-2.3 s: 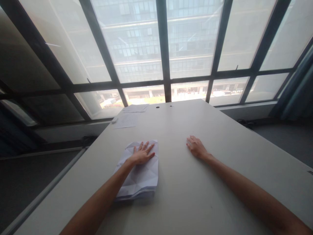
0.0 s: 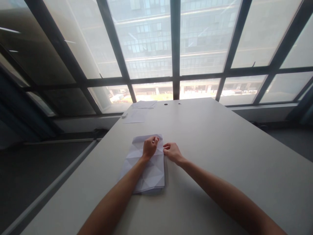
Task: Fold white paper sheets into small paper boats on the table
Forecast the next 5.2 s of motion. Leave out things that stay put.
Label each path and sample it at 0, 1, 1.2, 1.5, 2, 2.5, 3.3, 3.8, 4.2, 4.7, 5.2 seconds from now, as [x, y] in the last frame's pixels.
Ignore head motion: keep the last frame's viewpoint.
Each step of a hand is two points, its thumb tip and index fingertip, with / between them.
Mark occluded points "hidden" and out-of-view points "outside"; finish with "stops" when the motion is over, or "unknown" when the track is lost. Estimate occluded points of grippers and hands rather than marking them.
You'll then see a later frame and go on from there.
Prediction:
creased white paper sheet: [147, 161] [185, 148] [194, 151] [194, 152] [193, 149] [194, 148] [195, 155] [194, 158] [197, 158] [195, 159] [198, 161]
left hand: [157, 138]/[160, 141] [176, 142]/[177, 135] [184, 151]/[184, 141] [184, 153]/[184, 142] [182, 149]/[182, 147] [179, 139]/[176, 139] [192, 164]/[193, 150] [194, 168]/[195, 148] [193, 168]/[193, 150] [191, 160]/[192, 147] [184, 146]/[186, 143]
right hand: [164, 152]/[162, 148] [195, 138]/[194, 137] [205, 142]/[202, 141] [200, 146]/[198, 139] [200, 149]/[198, 147] [205, 143]/[205, 133] [205, 151]/[201, 143] [188, 155]/[188, 145] [201, 149]/[204, 141] [192, 155]/[190, 145] [198, 155]/[194, 145]

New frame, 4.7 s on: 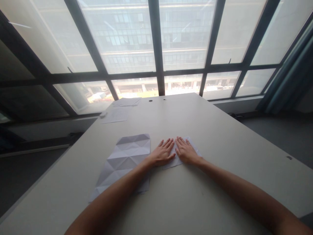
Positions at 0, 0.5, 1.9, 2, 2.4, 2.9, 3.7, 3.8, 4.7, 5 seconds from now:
creased white paper sheet: [177, 153] [179, 155] [176, 149] [176, 148] [177, 146] [178, 150] stops
left hand: [175, 154]/[176, 142] [168, 142]/[170, 138] [172, 150]/[172, 143] [171, 146]/[171, 145] [165, 137]/[165, 145] [175, 152]/[177, 142] [176, 155]/[174, 142] [176, 155]/[174, 142] [171, 150]/[170, 140] [171, 149]/[169, 139]
right hand: [176, 150]/[175, 140] [182, 149]/[178, 139] [182, 150]/[178, 144] [182, 147]/[179, 145] [183, 138]/[183, 139] [181, 143]/[182, 134] [177, 148]/[181, 140] [179, 147]/[184, 139] [181, 148]/[182, 139] [185, 146]/[185, 136]

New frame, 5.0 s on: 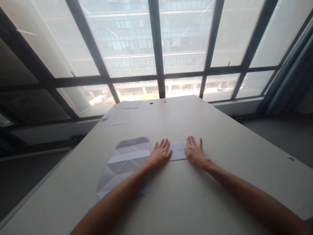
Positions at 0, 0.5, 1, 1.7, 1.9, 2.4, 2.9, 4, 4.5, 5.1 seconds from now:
creased white paper sheet: [178, 151] [176, 151] [180, 148] [179, 147] [178, 148] [177, 150] [176, 148] [175, 152] [175, 151] [183, 147]
left hand: [171, 151]/[170, 142] [172, 152]/[170, 142] [168, 147]/[166, 141] [166, 146]/[171, 139] [163, 142]/[168, 137] [164, 143]/[168, 138] [165, 142]/[168, 141] [172, 152]/[176, 143] [173, 152]/[174, 143] [171, 149]/[172, 141]
right hand: [186, 148]/[186, 138] [175, 155]/[176, 144] [181, 150]/[183, 140] [178, 156]/[178, 144] [177, 156]/[178, 147] [178, 151]/[178, 149] [181, 152]/[178, 151] [172, 157]/[173, 143] [173, 155]/[177, 143] [179, 150]/[183, 140]

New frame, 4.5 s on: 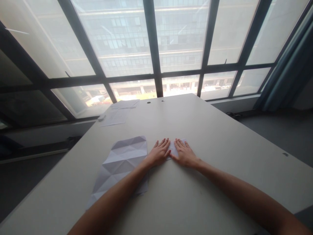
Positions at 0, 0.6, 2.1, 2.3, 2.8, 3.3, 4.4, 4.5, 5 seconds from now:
creased white paper sheet: [173, 149] [181, 146] [171, 147] [171, 146] [171, 148] [174, 146] [174, 143] [174, 143] [173, 148]
left hand: [170, 151]/[171, 141] [168, 148]/[169, 140] [160, 139]/[161, 135] [159, 138]/[161, 136] [160, 139]/[162, 136] [165, 145]/[169, 143] [173, 154]/[177, 147] [172, 152]/[176, 147] [173, 153]/[174, 153]
right hand: [170, 154]/[174, 142] [176, 149]/[180, 139] [174, 153]/[173, 151] [174, 151]/[175, 151] [177, 146]/[178, 150] [184, 138]/[182, 140] [176, 151]/[172, 143] [176, 151]/[172, 144] [176, 151]/[173, 151]

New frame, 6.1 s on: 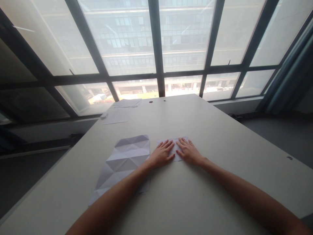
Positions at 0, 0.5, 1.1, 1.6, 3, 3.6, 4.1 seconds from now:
right hand: [177, 151]/[176, 141] [186, 142]/[188, 134] [187, 140]/[186, 131] [184, 141]/[180, 140] [179, 153]/[175, 153] [175, 158]/[174, 143] [176, 152]/[174, 143]

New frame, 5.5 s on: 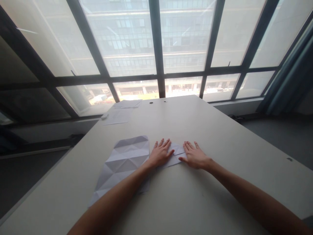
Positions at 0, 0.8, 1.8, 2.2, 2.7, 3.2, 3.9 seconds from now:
right hand: [178, 158]/[182, 145] [178, 156]/[173, 144] [181, 148]/[180, 152] [181, 151]/[176, 148] [181, 150]/[178, 150] [178, 156]/[173, 156] [178, 154]/[174, 155]

